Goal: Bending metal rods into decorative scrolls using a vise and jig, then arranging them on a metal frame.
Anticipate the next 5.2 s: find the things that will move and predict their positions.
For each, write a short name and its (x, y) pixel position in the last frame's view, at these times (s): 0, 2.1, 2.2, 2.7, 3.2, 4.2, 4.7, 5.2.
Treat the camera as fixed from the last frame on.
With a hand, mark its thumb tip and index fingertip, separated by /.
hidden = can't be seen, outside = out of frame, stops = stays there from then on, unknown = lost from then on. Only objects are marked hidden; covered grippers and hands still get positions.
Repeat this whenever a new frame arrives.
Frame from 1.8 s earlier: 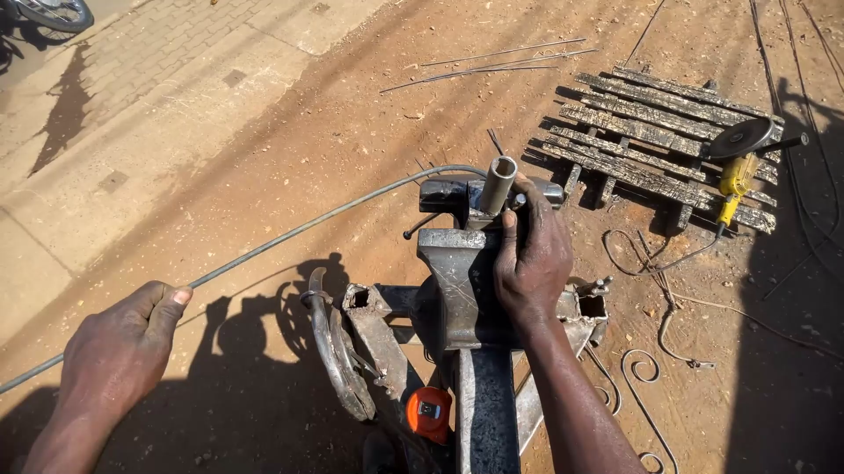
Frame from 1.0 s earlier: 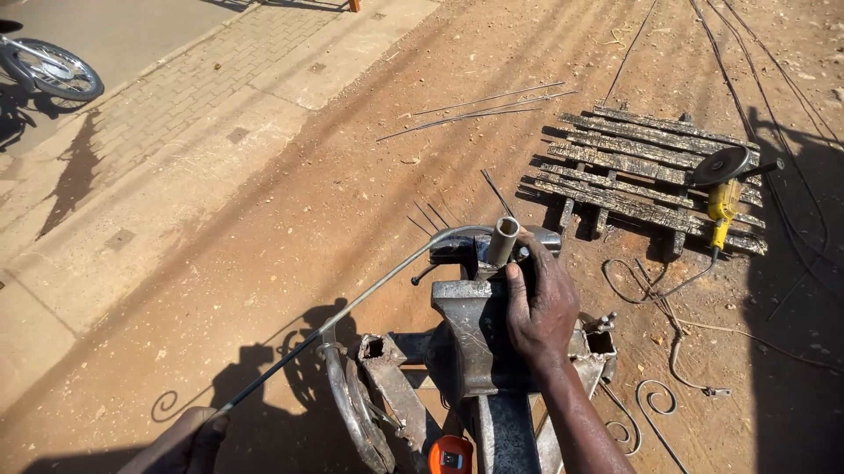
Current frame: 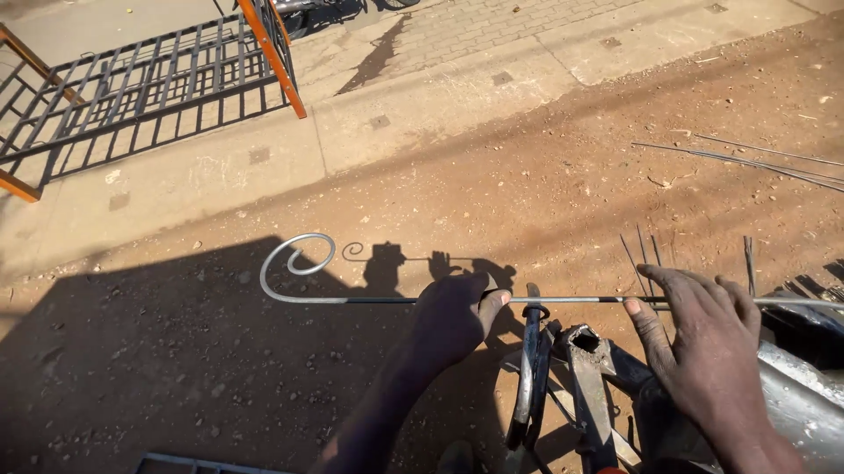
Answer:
thin metal rod with scrolled end: (527, 300) (591, 406) (557, 417) (511, 367) (505, 375) (523, 431) (512, 410) (507, 385)
right hand: (630, 308)/(642, 271) (630, 364)/(629, 386) (624, 360)/(625, 380) (619, 323)/(617, 339) (615, 317)/(628, 341) (623, 346)/(647, 391) (619, 335)/(633, 374) (603, 342)/(611, 363)

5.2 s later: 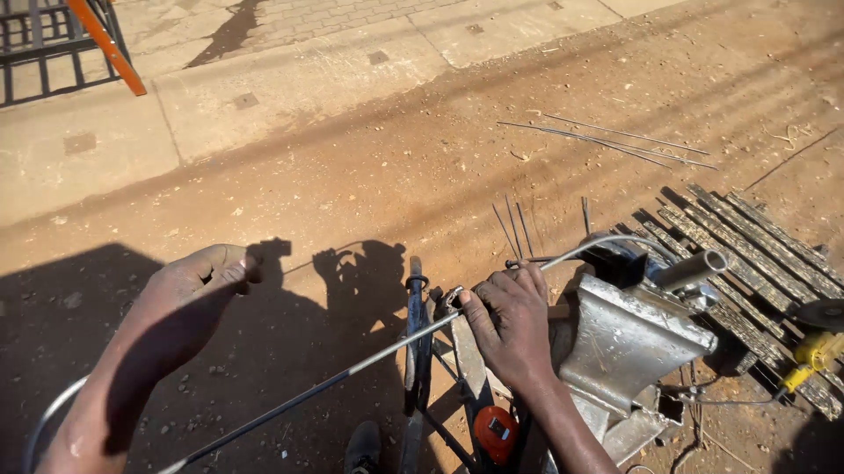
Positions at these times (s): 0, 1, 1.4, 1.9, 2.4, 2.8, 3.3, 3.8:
thin metal rod with scrolled end: (382, 354) (426, 318) (426, 311) (419, 302) (419, 322) (427, 281) (415, 302) (422, 315)
left hand: (251, 259)/(261, 281) (415, 328)/(435, 332) (417, 317)/(413, 346) (406, 305)/(418, 318) (408, 329)/(422, 338) (411, 289)/(407, 313) (400, 309)/(413, 316) (421, 331)/(416, 346)
right hand: (463, 294)/(474, 312) (669, 291)/(692, 249) (669, 291)/(685, 253) (672, 286)/(681, 255) (661, 287)/(681, 250) (667, 286)/(681, 262) (667, 289)/(682, 260) (642, 271)/(670, 252)

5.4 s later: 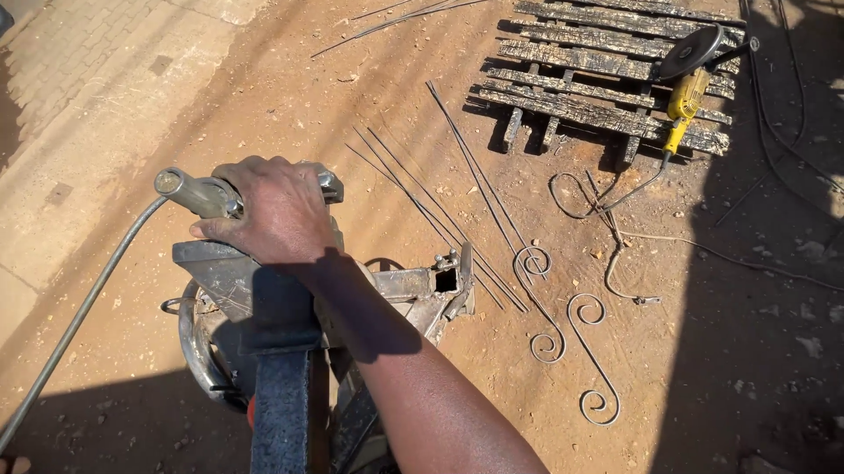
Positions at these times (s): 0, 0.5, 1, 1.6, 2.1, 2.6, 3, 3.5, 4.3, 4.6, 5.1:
thin metal rod with scrolled end: hidden (41, 403) outside outside (7, 454) outside outside outside outside outside outside
right hand: (195, 228)/(211, 185) (178, 212)/(197, 161) (188, 216)/(201, 163) (204, 217)/(196, 165) (216, 211)/(218, 177) (203, 202)/(207, 177) (197, 217)/(205, 187) (201, 223)/(197, 200) (193, 226)/(158, 180) (201, 219)/(170, 186) (217, 217)/(224, 192)

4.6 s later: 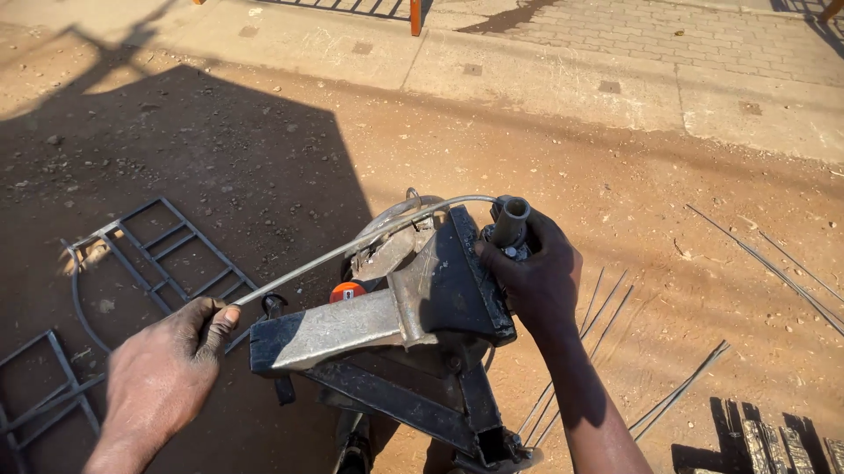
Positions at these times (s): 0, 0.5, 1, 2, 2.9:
thin metal rod with scrolled end: (244, 300) (265, 398) (301, 425) (300, 409) (292, 391)
left hand: (230, 311)/(225, 323) (259, 423)/(245, 407) (291, 450)/(295, 446) (288, 419)/(290, 454) (287, 402)/(293, 423)
right hand: (476, 245)/(498, 210) (482, 248)/(506, 247) (482, 244)/(503, 224) (493, 263)/(518, 190) (534, 213)/(507, 198)

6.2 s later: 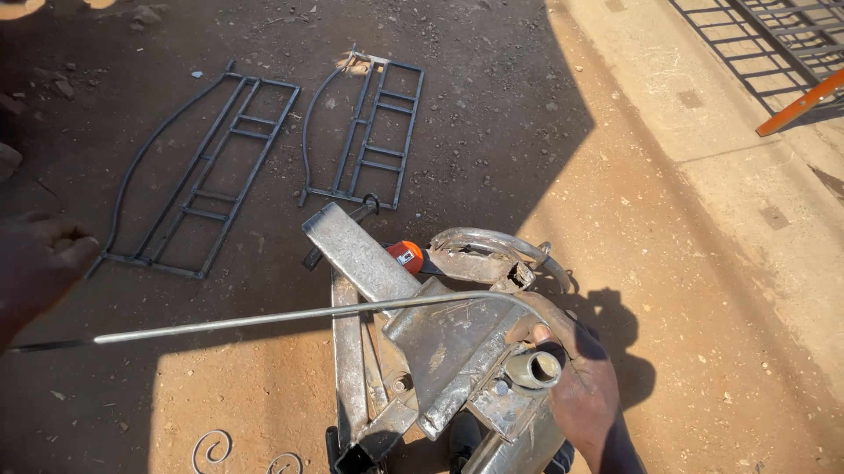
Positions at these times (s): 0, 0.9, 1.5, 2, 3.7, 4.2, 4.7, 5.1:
thin metal rod with scrolled end: (198, 327) (219, 399) (209, 457) outside outside (301, 458) outside outside
left hand: (94, 240)/(100, 252) (194, 378)/(166, 433) outside outside outside unknown
right hand: (547, 336)/(520, 295) (541, 396)/(501, 375) (493, 373)/(537, 293) (514, 404)/(532, 294) (546, 301)/(505, 300) (520, 313)/(486, 304) (512, 307)/(485, 321) (509, 313)/(490, 319)

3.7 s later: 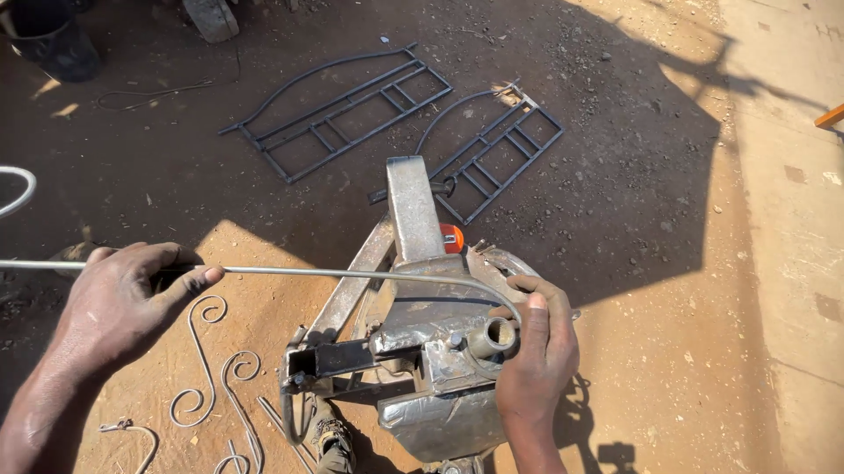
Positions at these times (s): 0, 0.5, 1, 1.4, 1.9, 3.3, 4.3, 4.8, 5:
thin metal rod with scrolled end: (231, 270) (285, 272) (234, 275) (188, 307) (186, 337) (205, 302) (196, 362) (170, 393) (181, 424)
right hand: (543, 298)/(510, 284) (515, 299)/(492, 283) (512, 289)/(482, 295) (506, 297)/(488, 295) (510, 293)/(496, 285) (441, 317)/(451, 324) (455, 356)/(489, 274) (445, 357)/(503, 274) (500, 363)/(552, 277)

